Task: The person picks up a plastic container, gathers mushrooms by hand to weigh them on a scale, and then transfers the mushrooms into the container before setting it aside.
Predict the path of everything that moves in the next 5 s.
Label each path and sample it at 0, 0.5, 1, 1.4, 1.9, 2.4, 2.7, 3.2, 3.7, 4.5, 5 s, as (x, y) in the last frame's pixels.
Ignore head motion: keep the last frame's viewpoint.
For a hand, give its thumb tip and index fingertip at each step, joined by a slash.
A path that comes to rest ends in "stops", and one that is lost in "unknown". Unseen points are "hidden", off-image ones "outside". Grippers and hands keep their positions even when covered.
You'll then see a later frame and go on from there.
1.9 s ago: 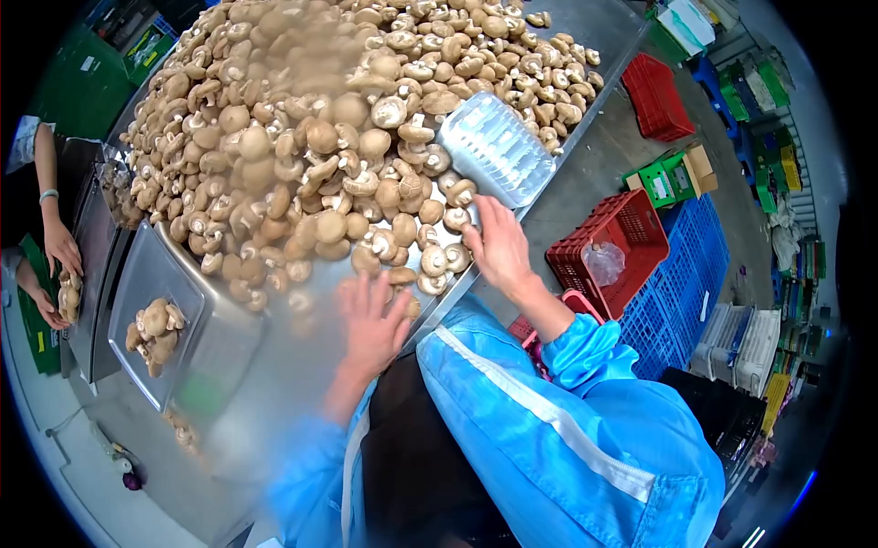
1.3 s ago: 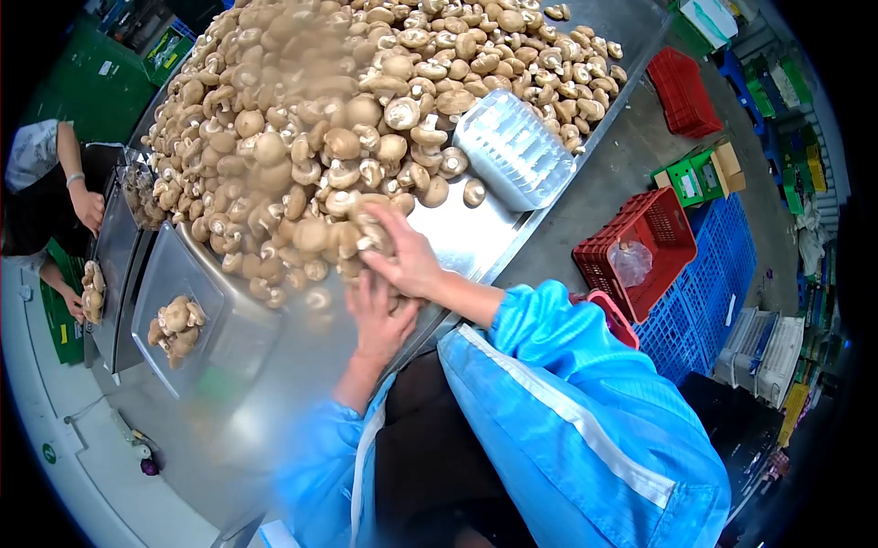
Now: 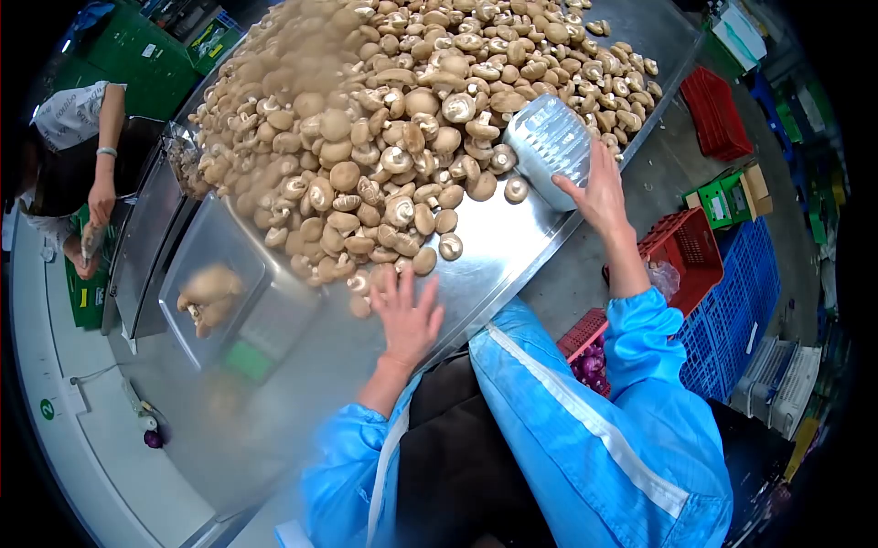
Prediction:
clear plastic tray: (556, 144) (554, 143) (555, 148) (404, 363) (410, 310) (402, 248) (407, 267) (407, 288) (402, 300) (336, 307) (228, 296)
left hand: (438, 308)/(433, 279) (425, 307)/(408, 275) (340, 330)/(323, 304) (354, 357)/(362, 355) (373, 331)/(373, 322) (362, 277)/(361, 265) (372, 300)/(366, 288) (376, 331)/(371, 312) (373, 342)/(369, 321) (306, 365)/(299, 341) (218, 346)/(213, 328)
right hand: (562, 179)/(594, 140) (558, 183)/(590, 138) (585, 177)/(582, 150) (432, 341)/(425, 324) (441, 308)/(435, 297) (431, 243)/(424, 238) (445, 269)/(440, 249) (452, 287)/(443, 262) (450, 295)/(441, 270) (382, 307)/(367, 287) (257, 290)/(242, 265)

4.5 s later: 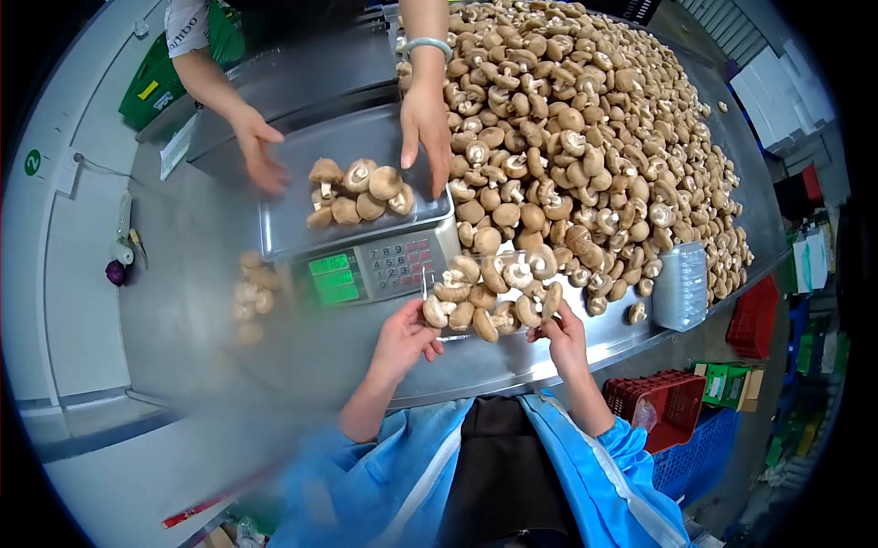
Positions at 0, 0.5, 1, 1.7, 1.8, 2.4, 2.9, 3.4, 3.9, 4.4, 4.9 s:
clear plastic tray: (491, 295) (393, 210) (371, 191) (369, 183) stops
brown mushroom: hidden hidden (425, 173) (430, 158) (404, 156) hidden hidden hidden hidden hidden hidden
left hand: (436, 331)/(437, 302) (337, 249)/(339, 226) (308, 223)/(305, 208) (351, 149)/(352, 137) (321, 146)/(327, 136) (365, 214)/(352, 159) (367, 216)/(354, 160) (369, 214)/(353, 158) (394, 307)/(379, 259) (527, 324)/(522, 277) (519, 330)/(519, 293)
right hand: (542, 321)/(536, 296) (449, 231)/(446, 197) (416, 208)/(435, 176) (428, 177)/(440, 141) (405, 178)/(419, 140) (414, 151)/(421, 136) (393, 165)/(389, 144) (377, 183)/(376, 152) (478, 270)/(476, 249) (676, 301)/(699, 282) (679, 304)/(710, 282)

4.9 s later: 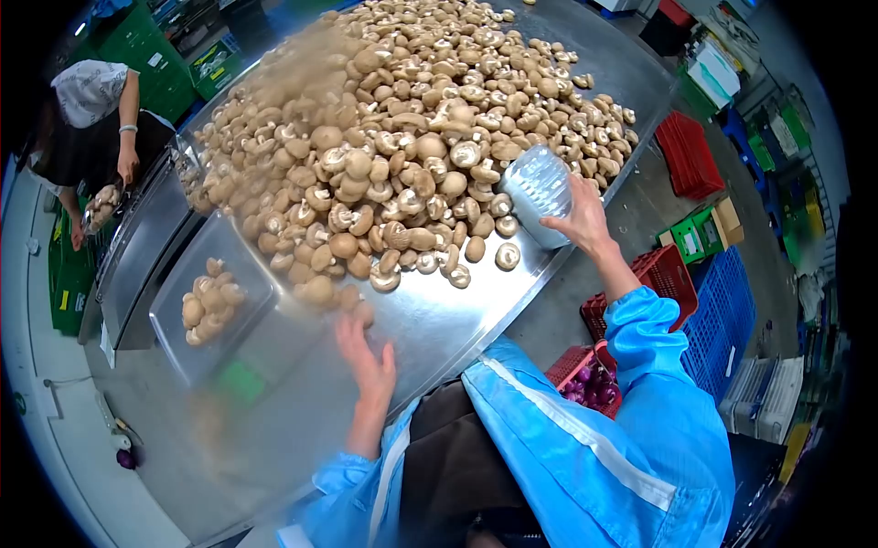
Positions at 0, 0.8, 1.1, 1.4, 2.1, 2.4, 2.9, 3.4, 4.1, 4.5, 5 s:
clear plastic tray: (540, 189) (517, 231) (423, 388) (443, 323) (450, 320) (486, 313) (525, 308) (507, 288) (448, 239) (434, 269) (294, 289)
brown mushroom: hidden hidden hidden hidden (416, 225) (551, 252) hidden hidden hidden hidden hidden
left hand: (388, 346)/(359, 320) (389, 336)/(359, 297) (394, 326)/(391, 316) (402, 332)/(400, 320) (420, 347)/(419, 334) (427, 342)/(426, 331) (459, 342)/(456, 327) (472, 325)/(467, 313) (415, 272)/(411, 258) (407, 306)/(400, 292) (280, 336)/(276, 314)
right hand: (547, 220)/(570, 175) (514, 271)/(526, 215) (448, 385)/(415, 355) (478, 320)/(474, 307) (404, 247)/(413, 229) (548, 266)/(555, 249) (536, 313)/(544, 294) (529, 265)/(526, 256) (488, 237)/(481, 225) (481, 273)/(478, 256) (353, 280)/(351, 259)

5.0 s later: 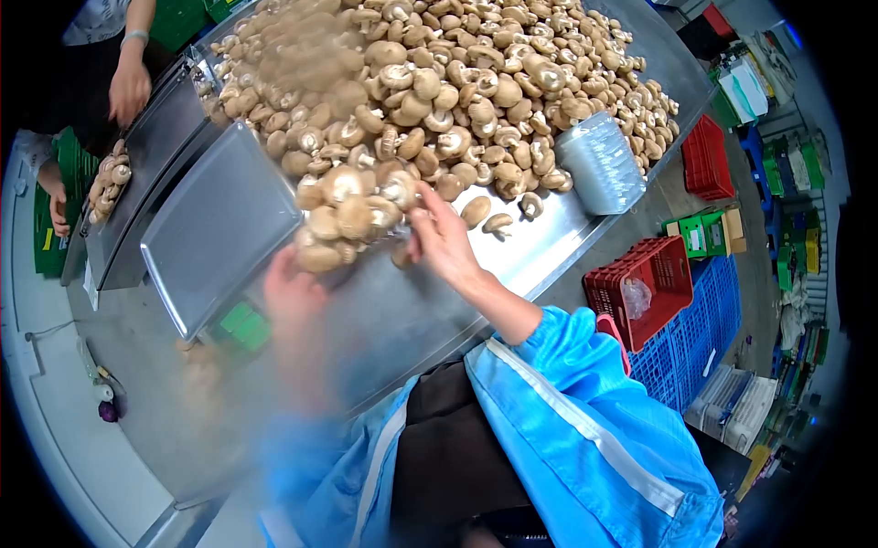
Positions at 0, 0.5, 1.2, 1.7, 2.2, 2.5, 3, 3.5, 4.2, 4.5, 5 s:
clear plastic tray: (354, 215) (229, 235) stops
large brown mushroom: hidden hidden (374, 208) (277, 219) (254, 237) stops
brown mushroom: hidden hidden hidden hidden (315, 241) (314, 266) (208, 189) (219, 195) (219, 195) (219, 195) hidden
brown mushroom: hidden hidden hidden hidden hidden hidden hidden (356, 263) (358, 279) (291, 282) hidden
left hand: (310, 273)/(305, 246) (206, 284)/(206, 267) (223, 316)/(218, 302) (192, 306)/(187, 292) (185, 322)/(178, 311) (191, 303)/(157, 286) (247, 250)/(201, 211) (233, 253)/(191, 222) (345, 322)/(333, 297) (219, 275)/(208, 256) (214, 172)/(230, 181)
right hand: (414, 213)/(409, 189) (270, 231)/(283, 192) (372, 230)/(359, 199) (282, 238)/(251, 215) (312, 252)/(311, 222) (309, 265)/(311, 244) (213, 200)/(198, 180) (276, 159)/(277, 141) (384, 281)/(388, 252) (333, 285)/(329, 248) (239, 232)/(223, 200)

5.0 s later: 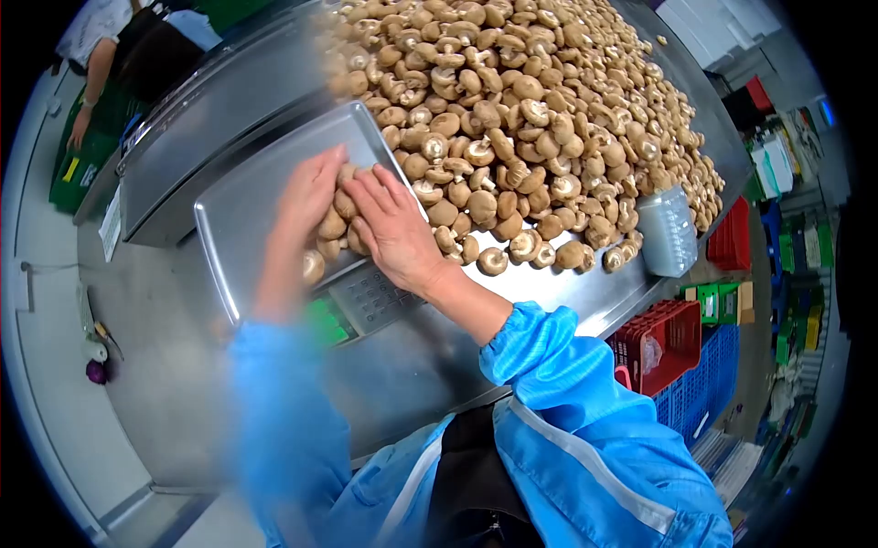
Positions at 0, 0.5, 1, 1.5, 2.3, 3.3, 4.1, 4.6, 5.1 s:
clear plastic tray: hidden hidden (676, 227) (683, 224) (648, 301) (595, 220) (603, 265) (467, 232) (343, 219)
left hand: (339, 146)/(344, 162) (293, 165)/(299, 148) (533, 338)/(528, 314) (599, 326)/(598, 308) (608, 291)/(599, 279) (565, 241)/(562, 232) (575, 291)/(565, 273) (410, 288)/(407, 263) (297, 273)/(291, 253)
right hand: (357, 223)/(350, 181) (514, 265)/(514, 244) (671, 253)/(696, 235) (674, 255)/(698, 233) (665, 295)/(654, 280) (618, 223)/(612, 211) (628, 276)/(625, 251) (520, 233)/(512, 196) (415, 223)/(403, 184)

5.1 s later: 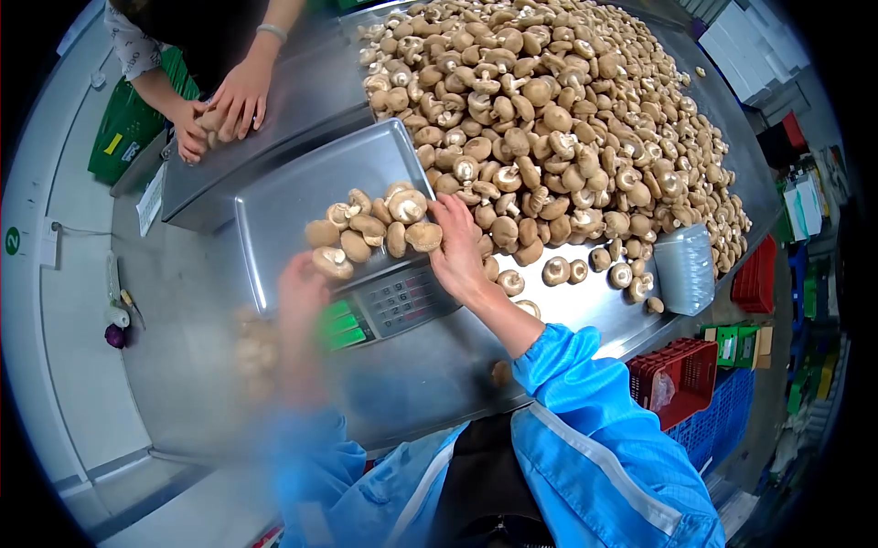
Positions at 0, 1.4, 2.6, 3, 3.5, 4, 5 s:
clear plastic tray: hidden hidden hidden hidden (695, 262) (697, 260) (638, 349)
brown mushroom: (502, 371) (495, 363) (531, 352) (566, 318) stops
left hand: (325, 274)/(322, 254) (358, 235)/(334, 208) (535, 359)/(527, 337) (548, 329)/(543, 309) (528, 316)/(524, 304) (520, 304)/(517, 292) (543, 336)/(539, 318)
right hand: (440, 241)/(431, 203) (491, 354)/(480, 349) (597, 352)/(595, 336) (637, 312)/(652, 284) (687, 287)/(716, 263) (686, 285)/(717, 261) (659, 339)/(655, 323)

